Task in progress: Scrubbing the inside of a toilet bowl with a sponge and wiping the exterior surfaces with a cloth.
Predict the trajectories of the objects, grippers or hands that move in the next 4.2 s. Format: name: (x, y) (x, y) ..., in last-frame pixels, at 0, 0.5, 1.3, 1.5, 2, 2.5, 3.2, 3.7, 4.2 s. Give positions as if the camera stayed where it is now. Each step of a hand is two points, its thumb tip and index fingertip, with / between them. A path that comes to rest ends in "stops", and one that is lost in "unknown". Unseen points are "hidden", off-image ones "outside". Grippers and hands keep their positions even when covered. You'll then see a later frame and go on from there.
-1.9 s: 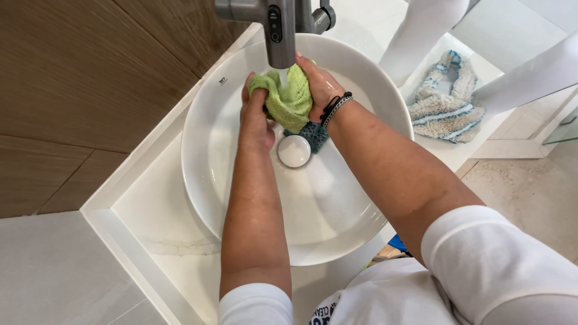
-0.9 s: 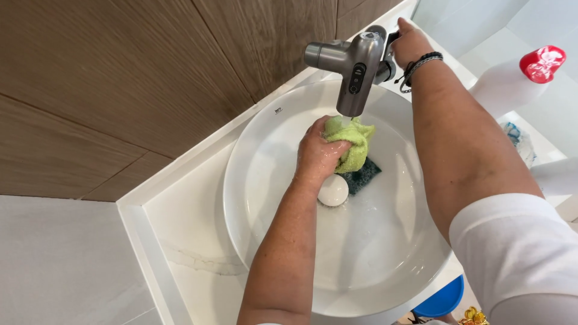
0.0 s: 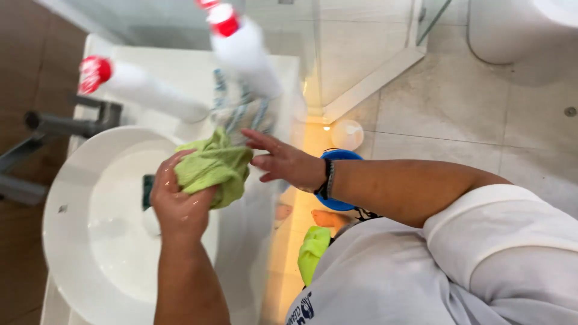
light green cloth: (215, 170) outside outside outside outside outside outside outside hidden
left hand: (217, 177)/(192, 150) outside outside outside outside outside outside outside outside
right hand: (255, 165)/(243, 134) outside/(572, 41) outside outside outside unknown

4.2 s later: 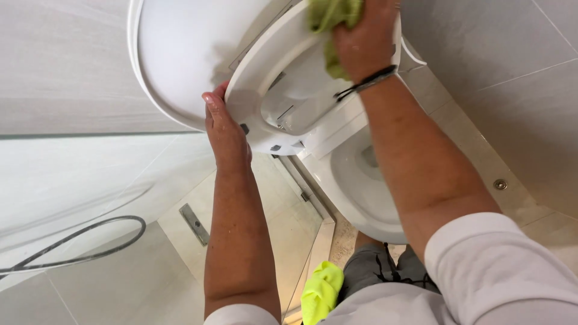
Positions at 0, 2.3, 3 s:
white toilet seat: (303, 77) (314, 79) (298, 76)
left hand: (204, 94)/(231, 82) (204, 98)/(225, 83) (288, 168)/(239, 147)

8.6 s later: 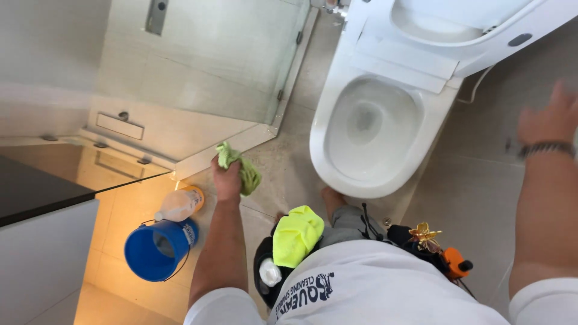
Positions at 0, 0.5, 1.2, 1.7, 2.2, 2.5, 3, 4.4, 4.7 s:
light green cloth: (240, 168) (159, 274) (184, 278) (397, 140) outside outside (396, 51) (422, 70) (369, 50)
white toilet seat: (461, 23) (461, 23) (461, 23) (461, 23) outside outside outside outside outside
left hand: (238, 162)/(223, 153) (146, 280)/(131, 276) (184, 278)/(161, 258) (418, 135)/(399, 85) outside outside outside outside outside
right hand: (517, 134)/(545, 116) (457, 248)/(468, 235) (258, 278)/(254, 233) (410, 131)/(408, 105) outside outside (380, 64)/(389, 37) (411, 73)/(428, 57) (378, 34)/(394, 24)

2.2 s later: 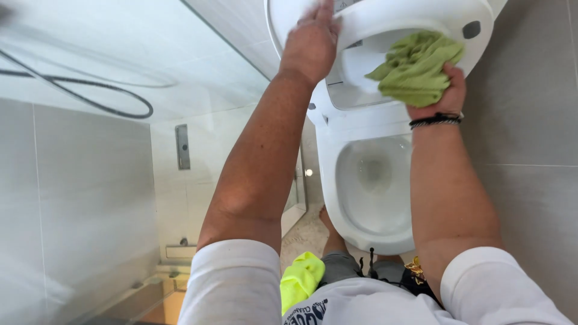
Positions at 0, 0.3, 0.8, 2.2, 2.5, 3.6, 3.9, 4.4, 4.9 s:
light green cloth: (415, 70) (351, 65) (364, 115) (396, 116) (338, 128) (474, 193) (476, 172) (463, 201) (358, 288)
white toilet seat: (397, 45) (405, 52) (397, 65) (396, 69) (397, 76) (397, 132) stops
left hand: (334, 25)/outside (344, 27)/(342, 2) (343, 44)/(338, 45) (331, 52)/(338, 53) (335, 62)/(336, 69) (262, 291)/(252, 277) (255, 303)/(247, 288) (234, 323)/(230, 309) outside
right hand: (445, 64)/(429, 42) (355, 55)/(362, 26) (355, 131)/(352, 107) (388, 122)/(396, 102) (338, 116)/(350, 99) (490, 204)/(488, 166) (487, 204)/(483, 168) (472, 223)/(467, 196) (368, 288)/(353, 263)

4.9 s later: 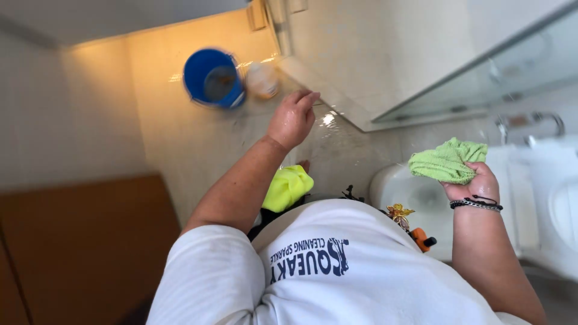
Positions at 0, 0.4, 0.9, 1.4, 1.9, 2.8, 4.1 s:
light green cloth: (447, 161) (411, 125) (397, 83) (151, 20) (86, 104) (85, 107) (71, 83)
left hand: (307, 109)/(315, 94) (145, 103)/(140, 85) (73, 102)/(61, 81) (26, 110)/(10, 90) (60, 30)/(43, 9) (83, 26)/(93, 19) (55, 63)/(81, 60)
right hand: (469, 161)/(463, 142) (434, 128)/(431, 97) (430, 88)/(419, 65) (150, 21)/outside (94, 101)/(81, 78) (90, 112)/(77, 91) (30, 72)/(43, 72)

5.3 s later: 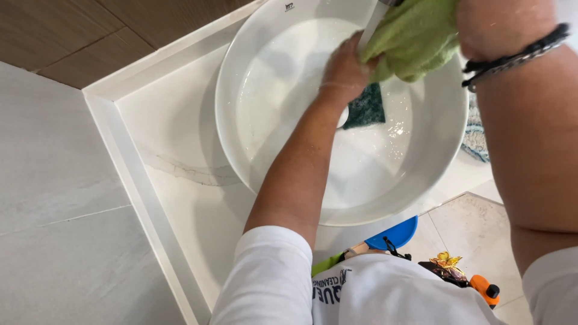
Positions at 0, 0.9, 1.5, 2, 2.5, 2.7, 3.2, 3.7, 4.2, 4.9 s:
light green cloth: (411, 38) (353, 47) (370, 63) (354, 71) (369, 53) (367, 52) (356, 50) (375, 49) (369, 44) (353, 97)
left hand: (387, 63)/(371, 32) (306, 25)/(305, 20) (374, 74)/(364, 6) (346, 41)/(365, 46) (374, 42)/(353, 21) (385, 53)/(363, 18) (371, 35)/(340, 13) (403, 72)/(388, 31) (350, 27)/(348, 21) (381, 57)/(387, 65)
right hand: outside (397, 12)/(366, 16) (400, 28)/(357, 35) (363, 49)/(363, 44) (392, 21)/(372, 24) (384, 35)/(348, 37) (380, 34)/(336, 40) (386, 24)/(344, 30) (403, 11)/(371, 11) (347, 104)/(359, 97)

